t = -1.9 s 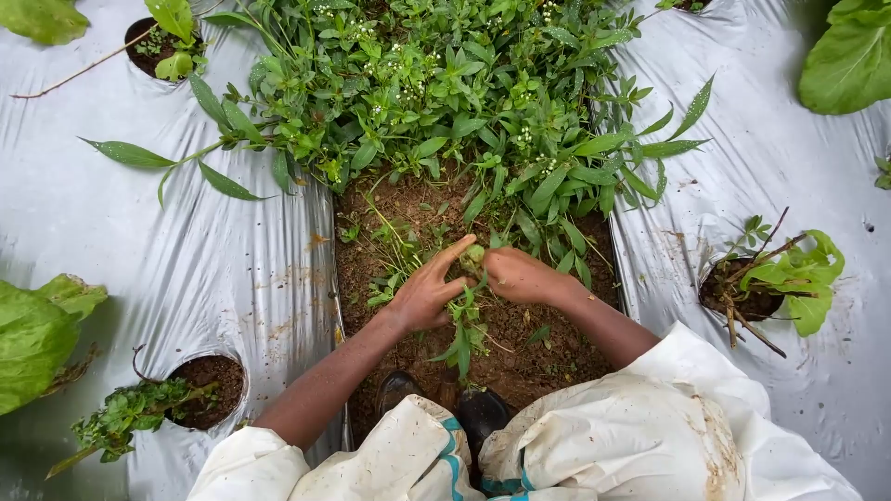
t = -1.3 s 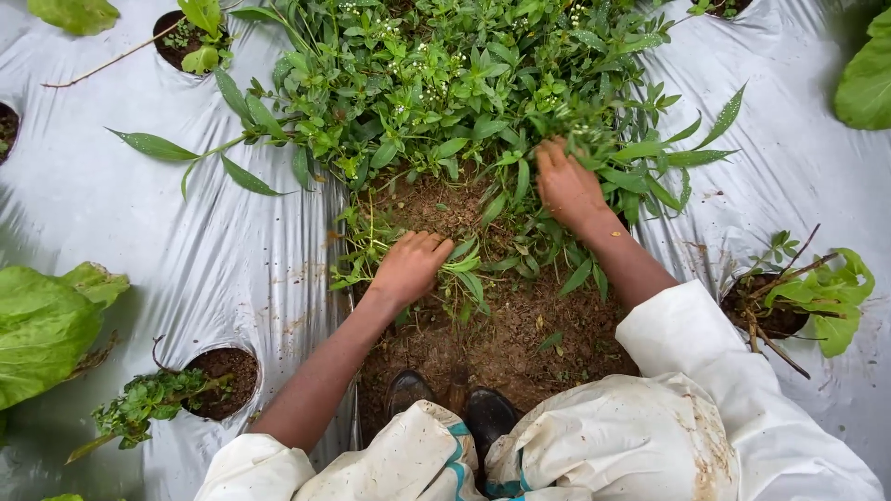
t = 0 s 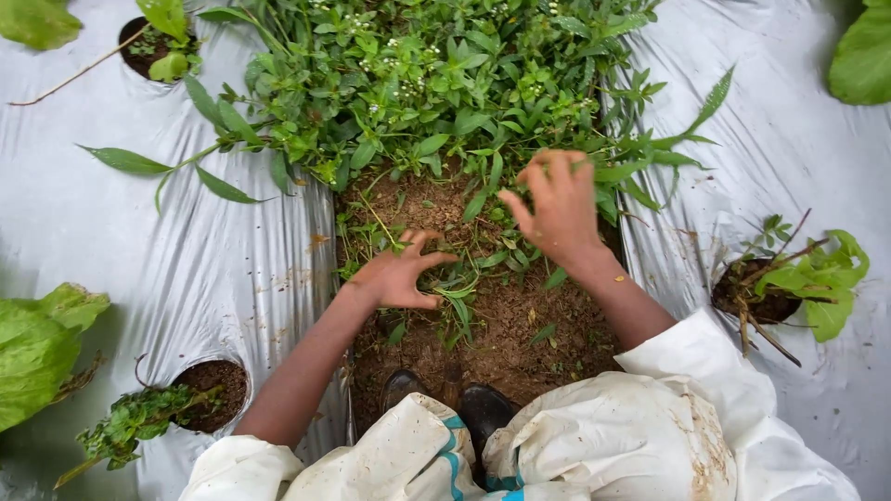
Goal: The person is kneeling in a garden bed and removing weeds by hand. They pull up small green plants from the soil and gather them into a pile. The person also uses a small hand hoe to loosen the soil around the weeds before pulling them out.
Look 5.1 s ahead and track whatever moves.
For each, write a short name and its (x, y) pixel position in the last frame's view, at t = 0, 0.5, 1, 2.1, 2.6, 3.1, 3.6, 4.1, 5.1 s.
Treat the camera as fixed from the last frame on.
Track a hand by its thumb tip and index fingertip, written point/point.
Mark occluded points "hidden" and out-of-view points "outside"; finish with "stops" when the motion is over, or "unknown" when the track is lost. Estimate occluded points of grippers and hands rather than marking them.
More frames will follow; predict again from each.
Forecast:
small hand hoe: (452, 362) (458, 366) (502, 313) (631, 335) (629, 336) (644, 261) (573, 118) (721, 34) (567, 113)
bundle of pulled weeds: (445, 285) (442, 288) (430, 288) (390, 265) stops
left hand: (438, 305)/(454, 262) (460, 304)/(461, 278) (435, 293)/(446, 272) (579, 188)/(612, 122) (536, 163)/(523, 134) (513, 173)/(510, 178) (509, 178)/(505, 181) (510, 186)/(502, 198) (508, 191)/(505, 197)
right hand: (502, 191)/(526, 176) (454, 390)/(465, 358) (537, 334)/(522, 323) (624, 378)/(622, 351) (616, 386)/(610, 362) (665, 308)/(642, 325) (574, 143)/(558, 171) (672, 95)/(624, 98) (568, 135)/(556, 166)

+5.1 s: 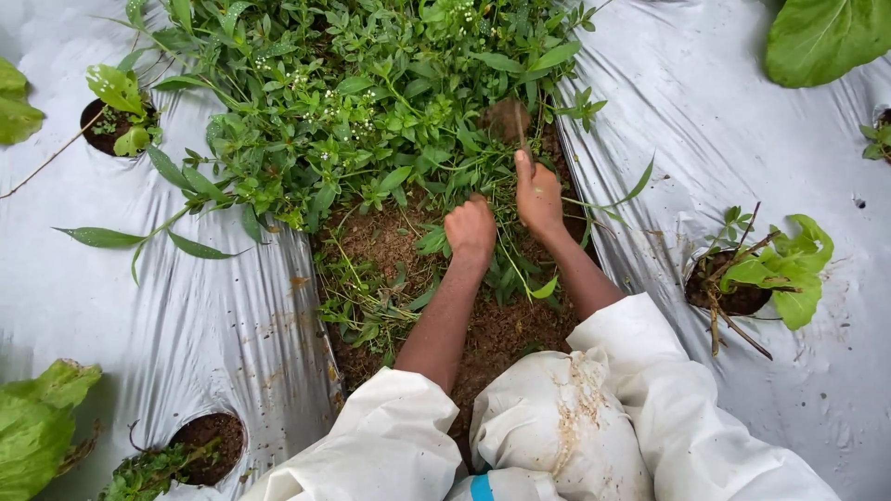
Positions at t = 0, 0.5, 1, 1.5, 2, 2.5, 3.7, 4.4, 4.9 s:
small hand hoe: (519, 135) (520, 142) (673, 67) (529, 81) (521, 149) (509, 114) (612, 140) (593, 76) (520, 157)
left hand: (478, 212)/(476, 218) (480, 215)/(479, 221) (504, 220)/(480, 216) (484, 221)/(485, 229) (482, 224)/(481, 233) (481, 224)/(480, 230) (487, 232)/(480, 236) (482, 229)/(481, 234) (491, 232)/(483, 238)
right hand: (524, 155)/(520, 184) (518, 169)/(514, 193) (634, 110)/(588, 119) (537, 122)/(530, 149) (518, 172)/(525, 202) (509, 162)/(504, 178) (570, 179)/(554, 187) (554, 144)/(525, 157) (518, 197)/(522, 215)

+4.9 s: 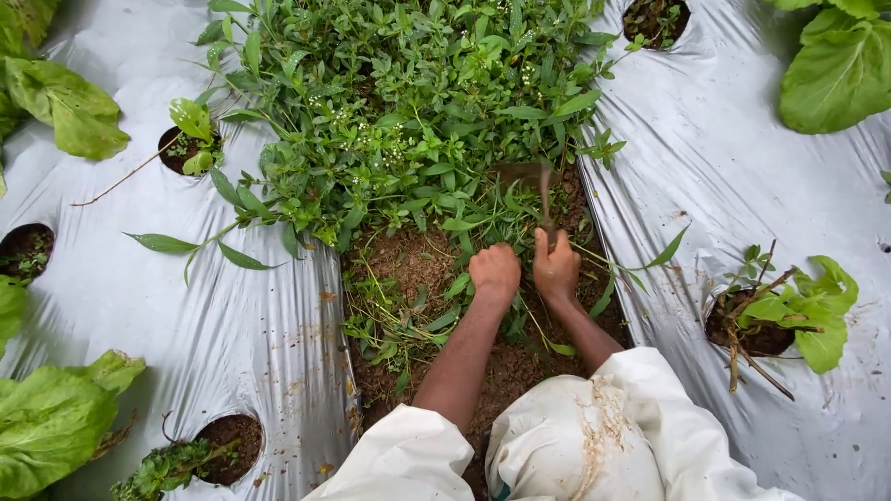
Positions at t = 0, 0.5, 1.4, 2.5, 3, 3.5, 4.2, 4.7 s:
small hand hoe: (540, 192) (597, 278) (600, 284) (589, 329) stops
bundle of pulled weeds: (393, 331) (393, 331) (393, 331) (419, 340) (377, 336) (402, 338) (405, 344) (404, 346)
left hand: (510, 262)/(503, 268) (519, 261)/(500, 266) (492, 277)/(486, 283) (411, 383)/(399, 332) (442, 388)/(463, 295) (433, 373)/(440, 303) (435, 367)/(434, 333) (434, 367)/(434, 336)
right hand: (537, 230)/(540, 247) (583, 314)/(580, 333) (585, 319)/(578, 336) (555, 306)/(559, 291) (478, 309)/(450, 265) (494, 301)/(478, 294) (539, 271)/(530, 272) (541, 225)/(540, 228)

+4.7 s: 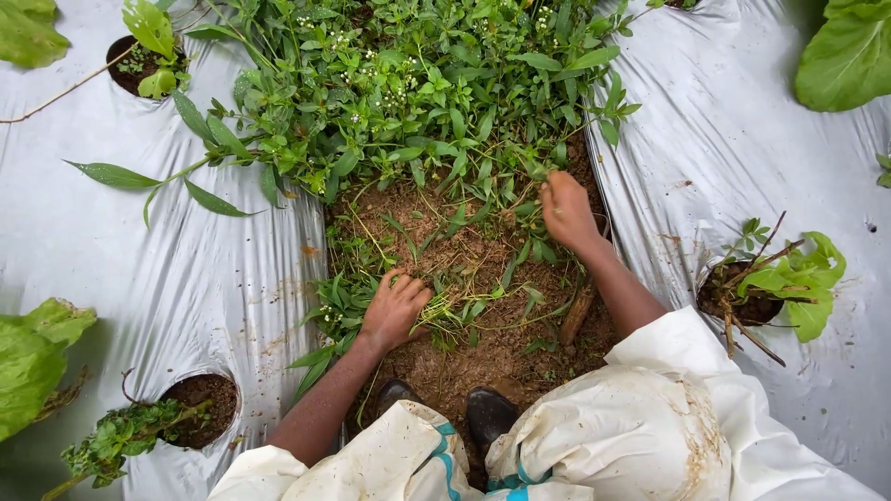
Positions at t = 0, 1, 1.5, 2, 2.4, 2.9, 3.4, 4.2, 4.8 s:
long-leaved weed with roots: (529, 174) (522, 211) (541, 162) (564, 177) (596, 106) (589, 96) (625, 102) (616, 112) (615, 109)
left hand: (424, 329)/(427, 298) (426, 332)/(427, 298) (426, 330)/(428, 297) (427, 329)/(427, 297) (424, 331)/(427, 296) (431, 335)/(426, 293) (427, 342)/(441, 276) (452, 246)/(450, 231) (419, 237)/(410, 205)
right hand: (545, 186)/(543, 190) (528, 244)/(533, 242) (540, 183)/(534, 175) (559, 187)/(551, 202) (598, 105)/(583, 110) (606, 89)/(601, 93) (655, 78)/(619, 81) (648, 87)/(614, 111) (625, 101)/(607, 95)

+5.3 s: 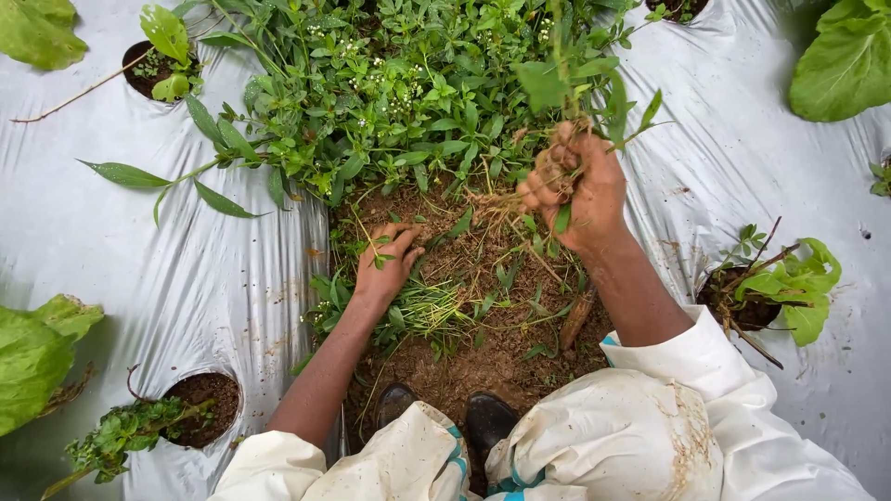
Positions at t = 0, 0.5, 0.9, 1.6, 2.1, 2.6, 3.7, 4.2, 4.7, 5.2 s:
bundle of pulled weeds: (404, 308) (404, 308) (397, 316) (396, 314) (396, 314) (396, 314) (396, 314) (396, 314) (396, 314) (397, 337)
long-leaved weed with roots: (564, 146) (445, 241) (415, 291) hidden hidden hidden hidden hidden hidden hidden
small leafy weed sprig: (379, 250) (336, 238) (376, 229) (432, 225) hidden hidden hidden hidden hidden hidden
clump of brown soil: hidden hidden hidden (446, 233) (481, 224) (462, 218) (379, 220) hidden hidden hidden
left hand: (421, 248)/(419, 229) (370, 216)/(369, 210) (398, 225)/(391, 221) (430, 217)/(423, 207) (367, 223)/(368, 217) (382, 276)/(359, 223) (372, 274)/(356, 259) (308, 172)/(292, 147) (331, 246)/(268, 241) (394, 273)/(383, 260)
right hand: (575, 124)/(570, 156) (445, 249)/(442, 257) (438, 345)/(415, 298) (439, 244)/(435, 219) (481, 195)/(477, 204) (458, 184)/(456, 190) (380, 222)/(385, 205) (327, 245)/(332, 200) (351, 276)/(352, 234) (412, 328)/(402, 315)

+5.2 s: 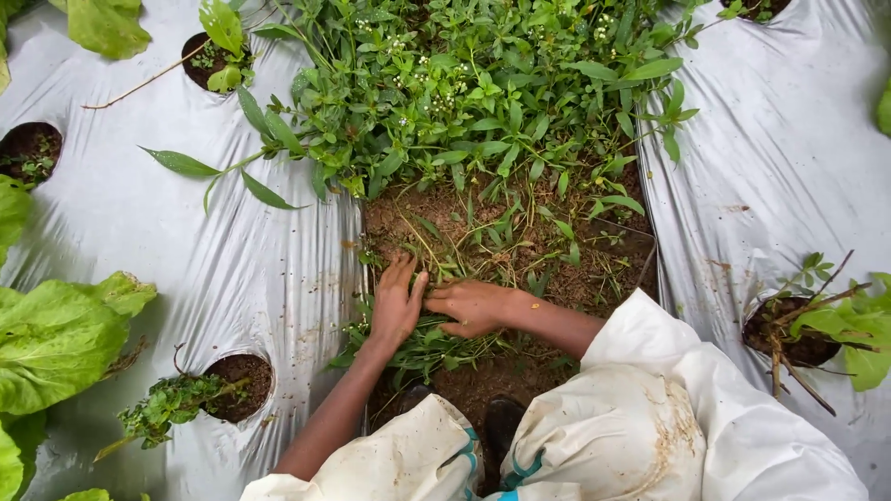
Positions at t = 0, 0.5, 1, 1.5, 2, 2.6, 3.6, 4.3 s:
bundle of pulled weeds: (425, 337) (431, 331) (455, 285) (455, 272) (461, 231) (390, 263) (429, 314) (426, 316)
left hand: (426, 272)/(416, 257) (473, 380)/(467, 289) (435, 288)/(449, 269) (445, 287)/(444, 266) (463, 234)/(448, 223) (409, 258)/(386, 250) (449, 325)/(463, 283) (452, 326)/(464, 303)
right hand: (440, 328)/(432, 314) (492, 248)/(490, 243) (480, 335)/(498, 263) (504, 281)/(504, 269) (495, 215)/(489, 195) (483, 280)/(459, 277) (475, 280)/(471, 285) (445, 216)/(446, 219)

